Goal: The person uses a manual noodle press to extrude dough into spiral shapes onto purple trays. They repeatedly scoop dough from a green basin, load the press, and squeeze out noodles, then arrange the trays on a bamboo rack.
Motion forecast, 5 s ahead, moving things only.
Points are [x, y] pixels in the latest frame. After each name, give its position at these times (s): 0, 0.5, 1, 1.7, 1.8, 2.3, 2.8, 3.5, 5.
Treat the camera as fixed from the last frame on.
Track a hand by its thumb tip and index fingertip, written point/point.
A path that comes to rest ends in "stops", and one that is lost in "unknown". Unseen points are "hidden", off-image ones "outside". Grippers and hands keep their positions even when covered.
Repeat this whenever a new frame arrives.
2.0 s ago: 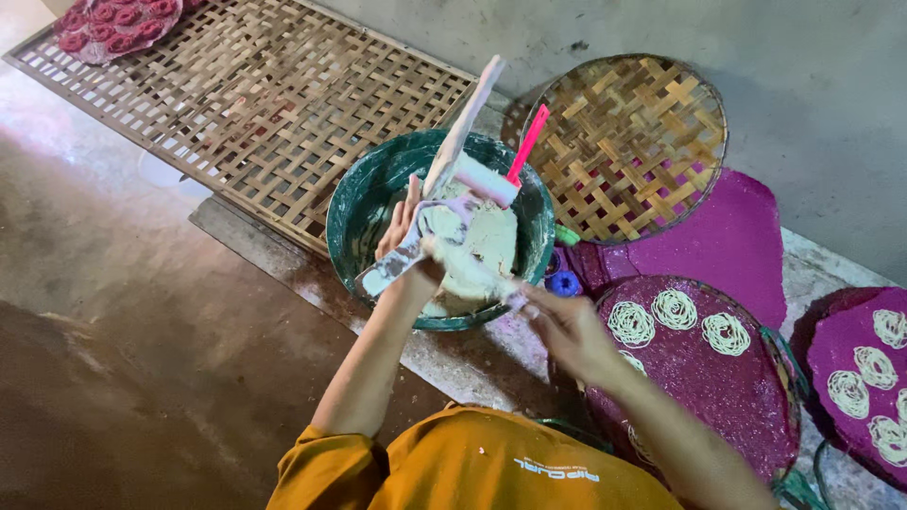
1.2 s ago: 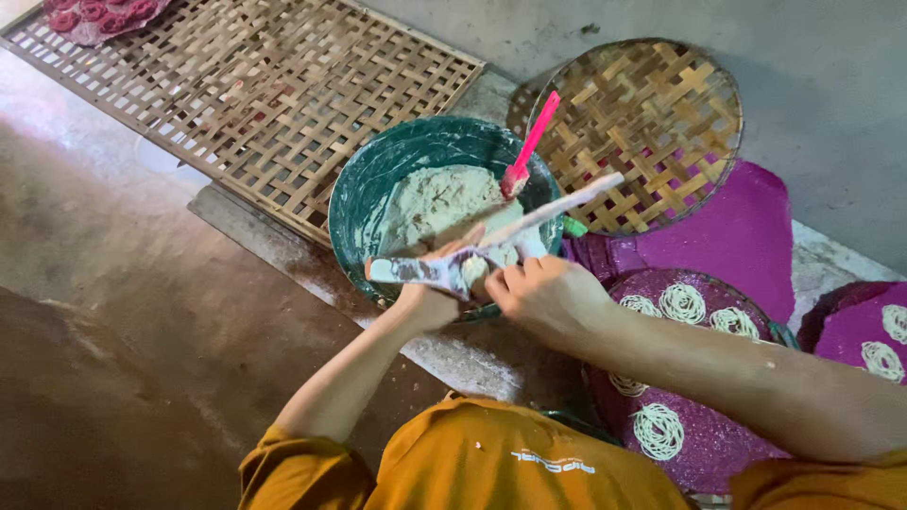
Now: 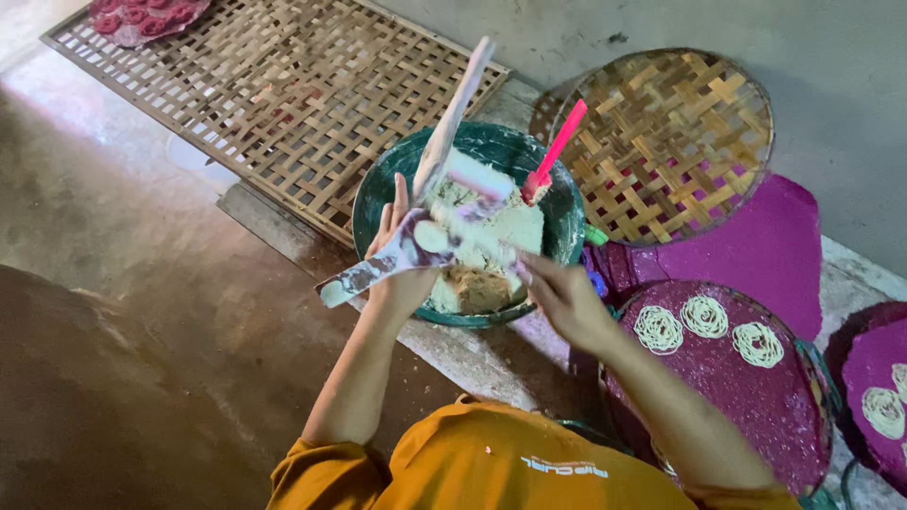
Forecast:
wooden noodle press: [428, 224] [392, 180] [668, 398] [855, 469] [874, 482] [788, 415] [784, 401] [772, 403] [800, 462]
flat wooden dough stick: [489, 248] [513, 266] [492, 280] stops
left hand: [442, 243]/[426, 201] [418, 236]/[410, 211] [615, 418]/[625, 378] [795, 480]/[862, 433] [777, 398]/[873, 373] [717, 295]/[739, 301] [717, 284]/[734, 296] [709, 316]/[740, 344] [749, 323]/[757, 356]
right hand: [519, 286]/[507, 258] [520, 256]/[506, 226] [786, 454]/[828, 353] outside outside [833, 472]/outside [814, 456]/[796, 495] [816, 459]/[791, 483] outside

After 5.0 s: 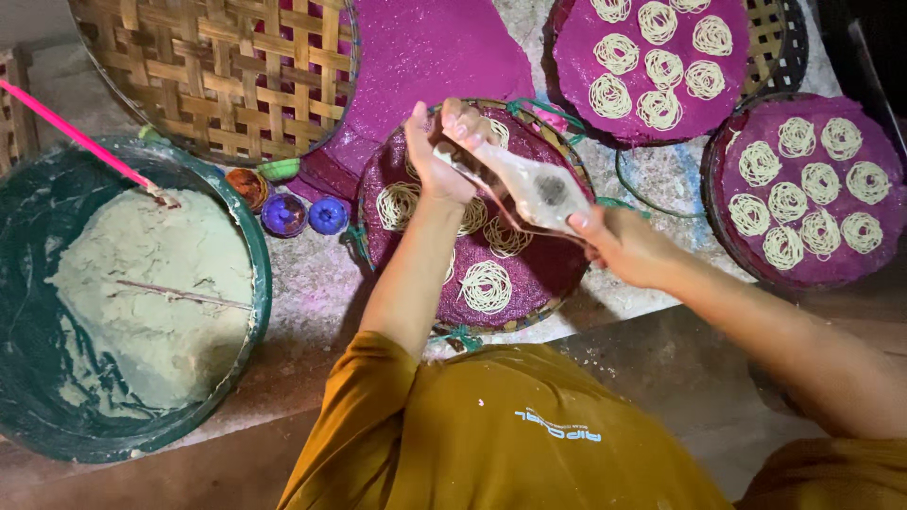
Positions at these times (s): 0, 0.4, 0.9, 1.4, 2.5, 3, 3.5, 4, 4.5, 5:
wooden noodle press: [533, 190] [538, 185] [566, 176] [546, 186] [543, 125] [562, 118] [547, 154] [466, 453] [191, 383] outside
flat wooden dough stick: [184, 295] [184, 295] [184, 295] [184, 295] [184, 295] [184, 295] [184, 295] [184, 295] [184, 295] [166, 251]
left hand: [420, 108]/[446, 133] [431, 107]/[459, 124] [494, 197]/[494, 175] [430, 95]/[472, 111] [442, 49]/[465, 74] [498, 118]/[500, 120] [511, 188]/[509, 131] [444, 429]/[440, 406] [193, 437]/[221, 405] outside
right hand: [580, 217]/[590, 250] [591, 209]/[598, 240] [604, 212]/[593, 232] [601, 198]/[595, 246] [589, 143]/[595, 163] [600, 150]/[606, 174] [592, 213]/[601, 186] [538, 456]/[534, 386] [216, 228]/[196, 254] [185, 251]/[196, 232]

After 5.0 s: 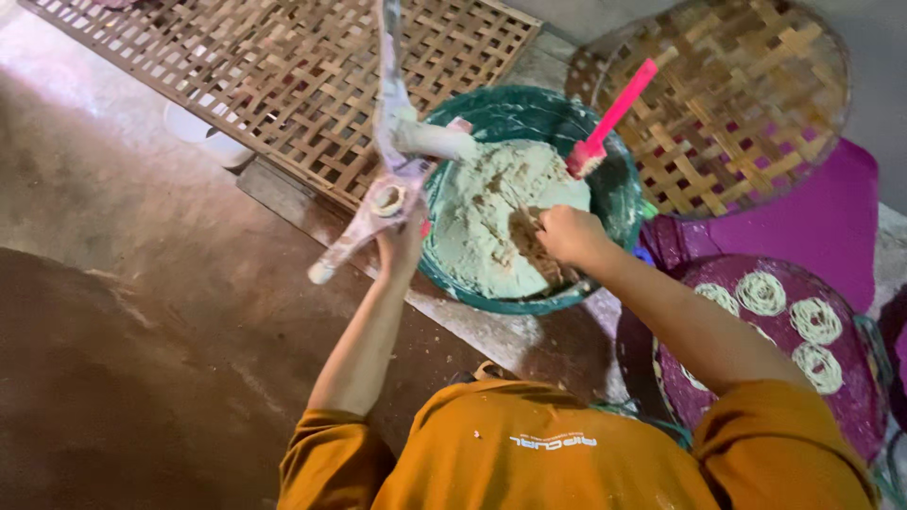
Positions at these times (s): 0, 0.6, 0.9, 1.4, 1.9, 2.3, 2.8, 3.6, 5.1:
wooden noodle press: [397, 170] [406, 185] [407, 186] [474, 208] [508, 251] [483, 190] [493, 177] [504, 222] [717, 350]
flat wooden dough stick: [530, 224] [482, 220] [509, 268] [567, 236] [542, 271] [526, 243] [534, 238] [526, 235] [505, 210]
left hand: [420, 193]/[410, 183] [430, 206]/[407, 187] [432, 205]/[414, 190] [493, 233]/[473, 194] [515, 282]/[518, 244] [491, 207]/[471, 157] [497, 197]/[480, 144] [508, 250]/[508, 201] [638, 381]/[656, 337]
right hand: [536, 233]/[550, 227] [515, 237]/[491, 223] [547, 285]/[513, 269] [632, 261]/[610, 253] [583, 298]/[577, 286] [555, 273]/[543, 232] [574, 265]/[562, 233] [569, 254]/[567, 244] [873, 397]/[887, 290]

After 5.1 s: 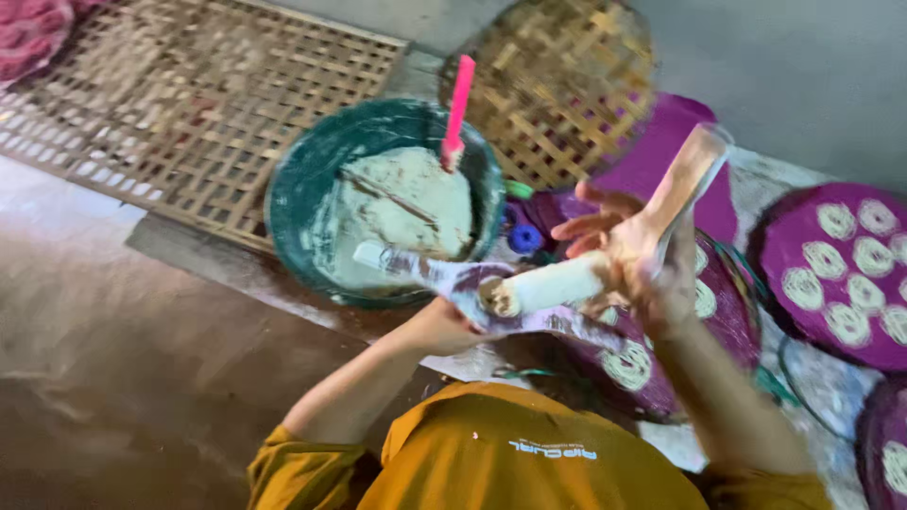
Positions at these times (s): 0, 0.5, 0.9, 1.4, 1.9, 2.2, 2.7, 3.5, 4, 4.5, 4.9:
wooden noodle press: [546, 283] [707, 377] [803, 394] [890, 402] [730, 414] [725, 401] [699, 391] [688, 371] [722, 366] [761, 406] [749, 399]
round bamboo tray with purple liner and green cords: [659, 319] [659, 319] [659, 319] [637, 316] [666, 313] [666, 313] [666, 313] [666, 313] [655, 318] stops
left hand: [513, 333]/[521, 290] [672, 401]/[689, 363] [606, 340]/[586, 277] [555, 266]/[553, 242] [640, 329]/[700, 288] [640, 305]/[661, 293] [610, 273]/[631, 282] [624, 270]/[657, 297] [592, 380]/[615, 337] [682, 277]/[710, 299] [672, 278]/[691, 297]
right hand: [624, 281]/[614, 194] [770, 444]/[803, 346] outside/[761, 418] [860, 508]/[811, 422] [808, 471]/[714, 473] [791, 439]/[723, 461] [750, 429]/[712, 462] [743, 421]/[706, 431] [771, 422]/[722, 430] [809, 446]/[767, 480] [798, 439]/[777, 483]

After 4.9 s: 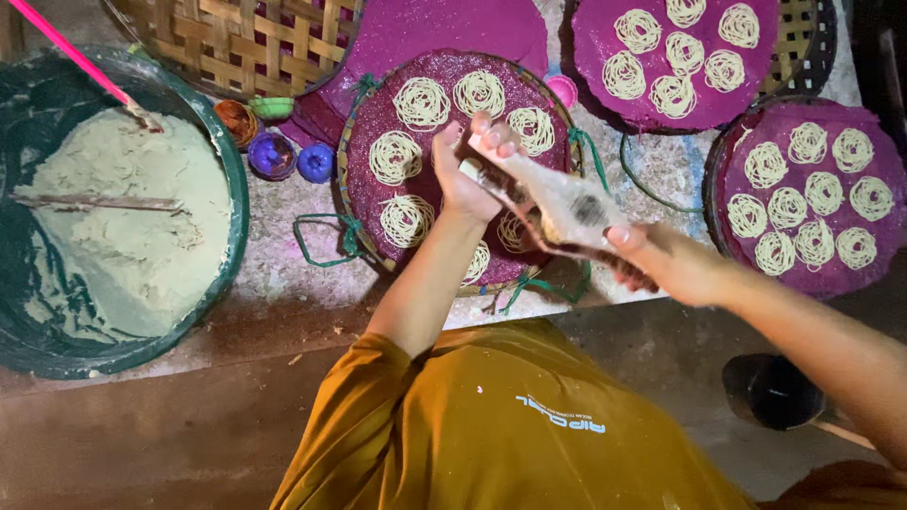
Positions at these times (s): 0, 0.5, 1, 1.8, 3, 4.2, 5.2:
wooden noodle press: [564, 213] [568, 196] [567, 186] [719, 228] [787, 257] [491, 219] [446, 173]
round purple mesh sheet: [442, 28] [442, 28] [442, 28] [442, 28] outside [453, 152] [453, 152]
left hand: [451, 118]/[475, 131] [461, 107]/[482, 121] [488, 150]/[521, 173] [473, 65]/[476, 47] outside [339, 129]/[416, 106] [306, 118]/[348, 132]
right hand: [614, 228]/[614, 272] [614, 215]/[621, 257] [614, 216]/[603, 238] [704, 295]/[669, 255] [759, 320]/[733, 272] [557, 224]/[535, 264] [498, 183]/[515, 201]

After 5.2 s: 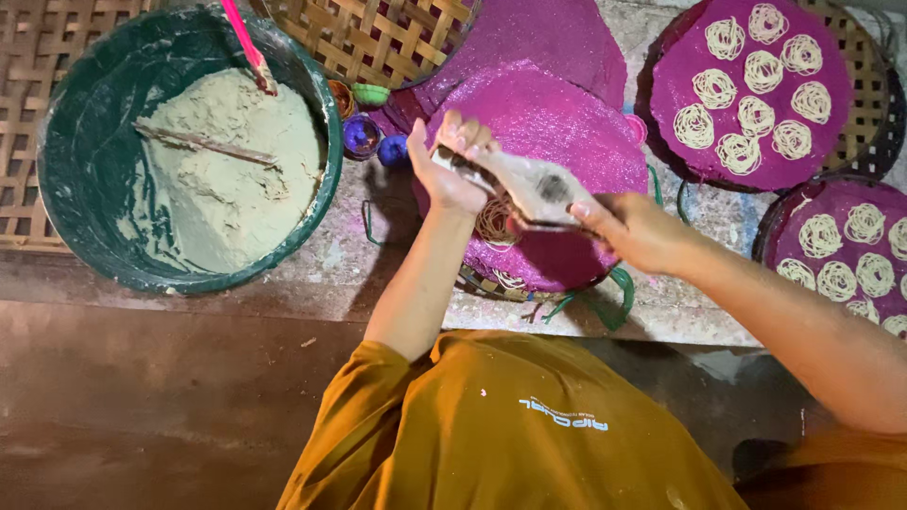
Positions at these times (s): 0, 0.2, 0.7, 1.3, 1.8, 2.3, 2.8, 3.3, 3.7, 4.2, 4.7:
wooden noodle press: [527, 188] [528, 170] [541, 156] [495, 147] [471, 122] [472, 110] [487, 88] [500, 68] [430, 36] [202, 345] [171, 381]
left hand: [412, 116]/[447, 135] [413, 89]/[450, 107] [479, 179]/[472, 158] [362, 65]/[401, 94] [336, 61]/[377, 86] [343, 44]/[381, 61] [432, 112]/[444, 121] [316, 139]/[299, 104] [130, 284]/[150, 266] [223, 310]/[230, 293] [193, 338]/[223, 316]
right hand: [575, 206]/[583, 228] [574, 193]/[574, 206] [578, 190]/[577, 201] [545, 155]/[550, 188] [515, 134]/[520, 139] [519, 124]/[531, 134] [527, 112]/[539, 135] [548, 112]/[539, 123] [493, 95]/[467, 106] [279, 317]/[239, 258] [147, 336]/[194, 327]

